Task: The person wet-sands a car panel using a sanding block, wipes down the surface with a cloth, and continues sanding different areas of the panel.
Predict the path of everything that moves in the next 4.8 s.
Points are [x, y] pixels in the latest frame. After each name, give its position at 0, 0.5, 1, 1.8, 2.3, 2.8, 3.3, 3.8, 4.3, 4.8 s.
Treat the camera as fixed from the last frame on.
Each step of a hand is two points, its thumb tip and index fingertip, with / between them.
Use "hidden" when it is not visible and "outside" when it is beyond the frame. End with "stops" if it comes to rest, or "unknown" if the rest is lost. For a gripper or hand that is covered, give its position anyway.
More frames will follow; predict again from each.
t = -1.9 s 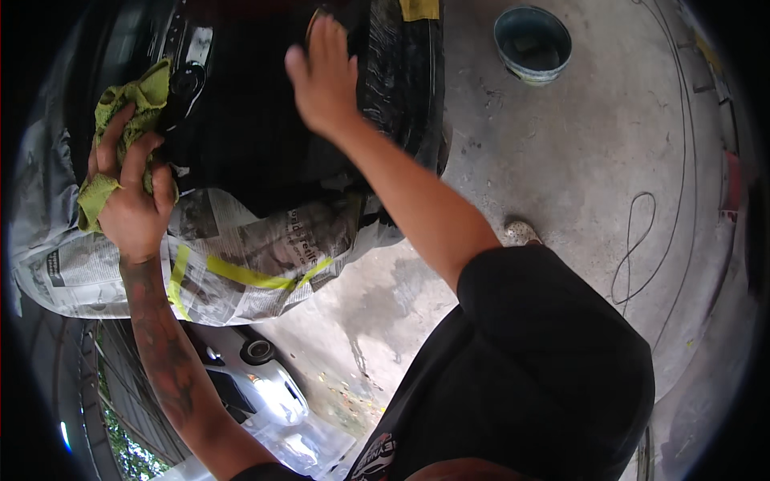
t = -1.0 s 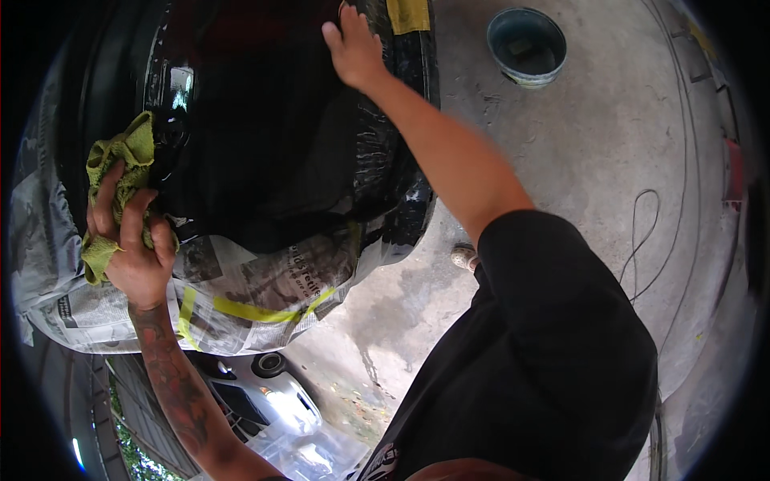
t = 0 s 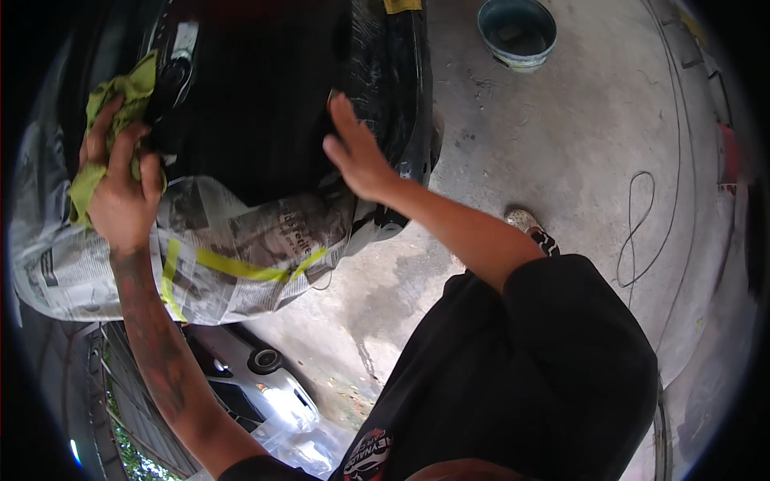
yellow-edged sanding block: [337, 109] [248, 157] [341, 131] [338, 121] [314, 170] [271, 169] [253, 155] [218, 59] [243, 33] [312, 17]
green cloth: [119, 126] [117, 123] [118, 119] [115, 127] [91, 161] [90, 159] [87, 163] [115, 125] [117, 131] [117, 117]
left hand: [140, 141]/[144, 119] [144, 128]/[143, 109] [141, 129]/[141, 110] [144, 127]/[144, 108] [145, 143]/[138, 129] [145, 142]/[140, 127] [145, 142]/[140, 130] [152, 130]/[146, 119] [147, 138]/[143, 126] [139, 143]/[140, 129]
right hand: [330, 147]/[340, 104] [253, 211]/[247, 151] [321, 160]/[339, 122] [330, 160]/[342, 114] [317, 213]/[282, 190] [288, 216]/[252, 190] [261, 203]/[229, 160] [198, 125]/[213, 57] [233, 64]/[261, 15] [276, 40]/[312, 7]

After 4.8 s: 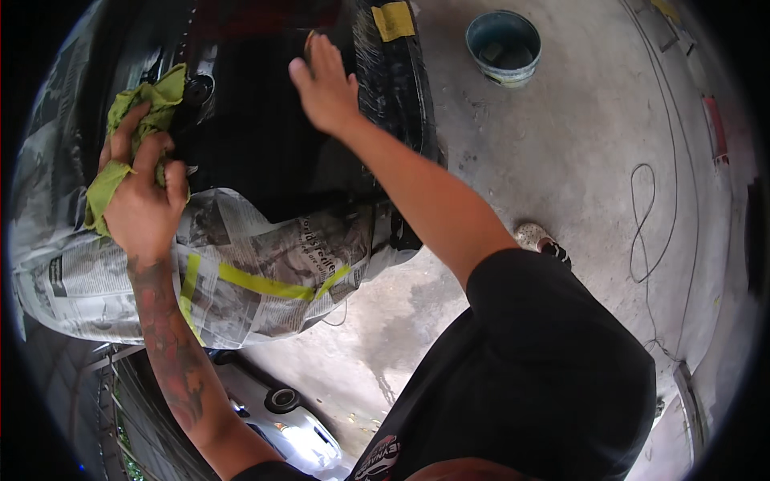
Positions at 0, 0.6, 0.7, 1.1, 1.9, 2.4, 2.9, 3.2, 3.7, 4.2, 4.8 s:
yellow-edged sanding block: [314, 48] [330, 48] [332, 48] [344, 73] [341, 184] [341, 174] [344, 189] [347, 190] [329, 206] [282, 213] [295, 209]
left hand: [157, 162]/[158, 148] [151, 164]/[157, 146] [151, 170]/[156, 153] [147, 165]/[154, 149] [154, 150]/[157, 136] [159, 137]/[158, 123] [159, 139]/[158, 127] [160, 140]/[160, 130] [165, 136]/[162, 123] unknown
right hand: [283, 70]/[312, 39] [326, 20]/[344, 6] [318, 62]/[340, 39] [323, 102]/[341, 71] [315, 219]/[331, 178] [320, 183]/[344, 164] [325, 192]/[347, 176] [326, 198]/[350, 179] [309, 246]/[313, 197] [275, 264]/[272, 208] [285, 259]/[277, 206]

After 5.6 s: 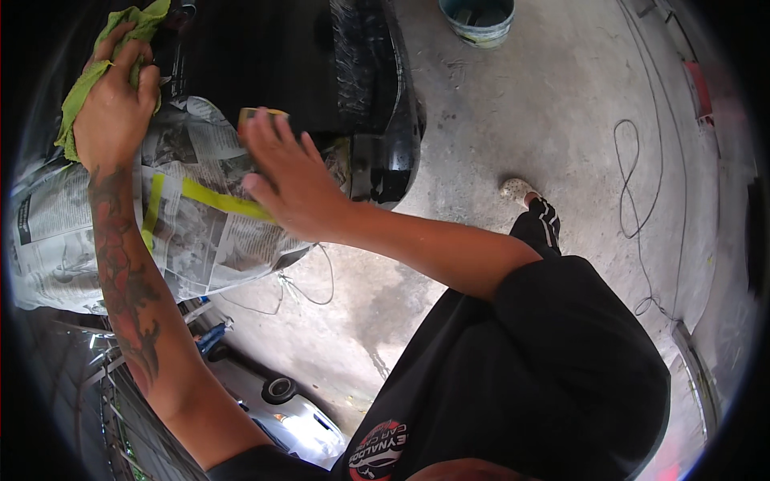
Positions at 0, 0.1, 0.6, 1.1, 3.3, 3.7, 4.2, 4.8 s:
yellow-edged sanding block: [263, 127] [304, 122] [281, 122] [329, 104] [284, 11] [242, 4] [208, 37] outside
left hand: [138, 66]/[138, 53] [138, 65]/[138, 51] [138, 67]/[138, 57] [136, 67]/[137, 58] [129, 88]/[134, 74] [136, 79]/[138, 66] [137, 78]/[139, 64] [136, 85]/[139, 67]
right hand: [249, 180]/[257, 123] [280, 152]/[299, 112] [258, 157]/[281, 114] [306, 110]/[328, 98] [263, 66]/[276, 23] [210, 66]/[227, 15] [193, 92]/[201, 34] [229, 23]/outside

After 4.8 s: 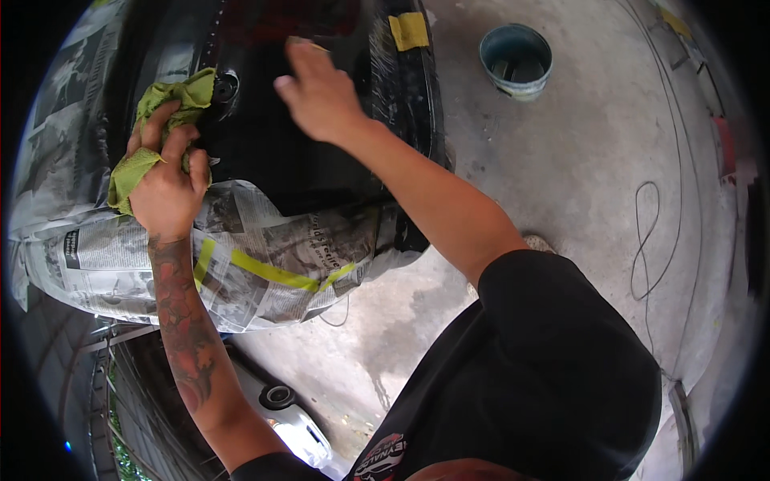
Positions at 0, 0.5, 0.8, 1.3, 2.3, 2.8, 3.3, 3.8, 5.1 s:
yellow-edged sanding block: [307, 58] [287, 74] [323, 63] [306, 84] [320, 74] [338, 61] [348, 47] hidden hidden
right hand: [272, 91]/[284, 54] [276, 102]/[285, 61] [300, 87]/[320, 60] [279, 139]/[301, 84] [299, 117]/[320, 71] [317, 96]/[340, 61] [327, 76]/[346, 47] [342, 57]/[355, 35] [348, 36]/[358, 21]

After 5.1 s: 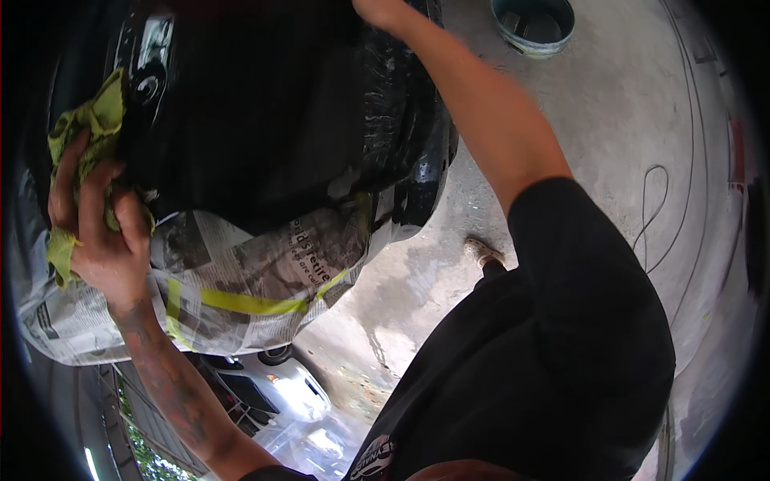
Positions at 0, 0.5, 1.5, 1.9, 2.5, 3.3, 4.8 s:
yellow-edged sanding block: hidden [254, 181] [292, 128] [260, 128] [206, 131] hidden [303, 86]
left hand: [107, 183]/[112, 158] [108, 172]/[109, 150] [117, 150]/[116, 131] [114, 152]/[116, 138] [122, 156]/[118, 146] [120, 159]/[118, 142] [121, 163]/[118, 148]
right hand: outside [264, 262]/[243, 194] [281, 203]/[281, 130] unknown

